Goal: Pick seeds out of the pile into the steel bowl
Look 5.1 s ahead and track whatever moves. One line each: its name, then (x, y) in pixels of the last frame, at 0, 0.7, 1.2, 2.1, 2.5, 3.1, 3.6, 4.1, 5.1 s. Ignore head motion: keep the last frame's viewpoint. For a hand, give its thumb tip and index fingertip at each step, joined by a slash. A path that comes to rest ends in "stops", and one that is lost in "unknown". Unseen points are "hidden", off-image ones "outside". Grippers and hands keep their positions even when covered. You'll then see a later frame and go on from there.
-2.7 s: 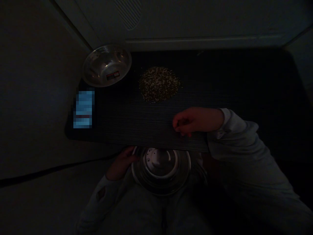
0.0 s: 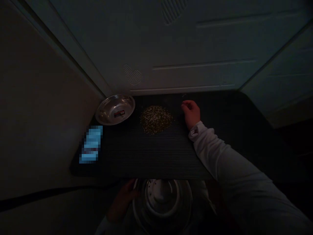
clear plastic scraper card: (174, 106) (162, 111) (161, 113) (160, 114) (160, 114) (159, 116) (158, 118) stops
right hand: (183, 105)/(182, 103) (169, 111)/(167, 109) (168, 114)/(166, 112) (167, 115)/(166, 114) (167, 115)/(166, 114) (167, 118)/(165, 116) (166, 120)/(163, 118) (165, 121)/(162, 119) (164, 122)/(160, 119)

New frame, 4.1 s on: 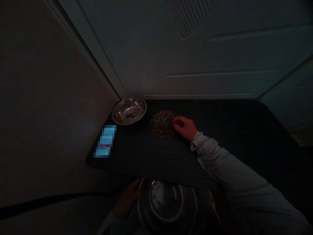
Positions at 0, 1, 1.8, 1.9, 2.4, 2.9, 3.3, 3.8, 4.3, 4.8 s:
clear plastic scraper card: (167, 123) (166, 123) (165, 126) (165, 126) (164, 127) (164, 130) (169, 129) (177, 132) stops
right hand: (174, 126)/(172, 124) (173, 126)/(169, 123) (172, 128)/(169, 126) (172, 129)/(169, 126) (172, 129)/(169, 126) (171, 133)/(168, 130) (176, 132)/(173, 129) (186, 134)/(184, 131) (185, 135)/(182, 132) (185, 136)/(182, 133)

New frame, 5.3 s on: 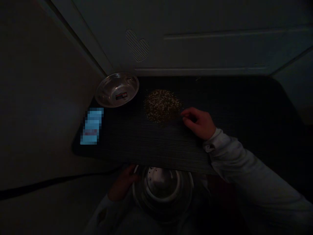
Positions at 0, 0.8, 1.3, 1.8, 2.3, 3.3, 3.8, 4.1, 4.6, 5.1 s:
clear plastic scraper card: (173, 116) (171, 117) (170, 117) (170, 117) (169, 118) (166, 121) (165, 122) (164, 122) (164, 124) (164, 125)
right hand: (184, 120)/(180, 117) (183, 121)/(179, 118) (182, 122)/(178, 118) (181, 121)/(177, 117) (180, 122)/(176, 117) (176, 124)/(170, 118) (175, 125)/(169, 119) (175, 125)/(169, 120) (174, 126)/(169, 121) (174, 128)/(169, 123)

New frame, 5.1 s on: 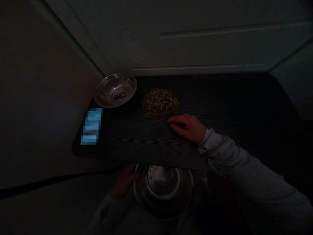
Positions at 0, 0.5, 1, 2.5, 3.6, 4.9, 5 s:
clear plastic scraper card: (162, 124) (162, 125) (163, 126) (167, 123) (180, 155) (170, 152) (169, 154)
right hand: (172, 127)/(167, 123) (172, 129)/(167, 124) (172, 130)/(168, 126) (176, 126)/(173, 123) (192, 162)/(188, 156) (182, 156)/(178, 151) (180, 158)/(176, 153)

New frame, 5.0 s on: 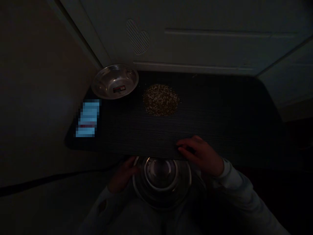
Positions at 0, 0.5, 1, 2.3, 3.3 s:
steel bowl with a few seeds: (162, 178) (162, 178) (161, 178) (161, 177) (169, 198)
clear plastic scraper card: (169, 146) (175, 134) (159, 135) (157, 145) (186, 130)
left hand: (142, 168)/(143, 154) (141, 169)/(144, 154) (141, 168)/(142, 153) (140, 168)/(142, 153) (146, 188)/(150, 172)
right hand: (181, 149)/(176, 145) (185, 138)/(181, 133) (169, 137)/(166, 133) (166, 148)/(163, 144) (199, 136)/(197, 132)

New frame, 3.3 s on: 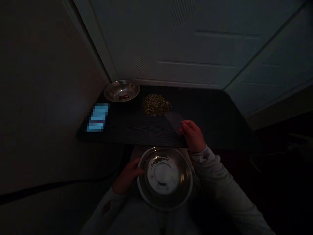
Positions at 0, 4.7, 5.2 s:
steel bowl with a few seeds: (164, 178) (192, 120) (194, 120)
clear plastic scraper card: (175, 122) (197, 127) (196, 125)
right hand: (184, 125)/(183, 124) (206, 132)/(204, 133) (207, 132)/(206, 133)

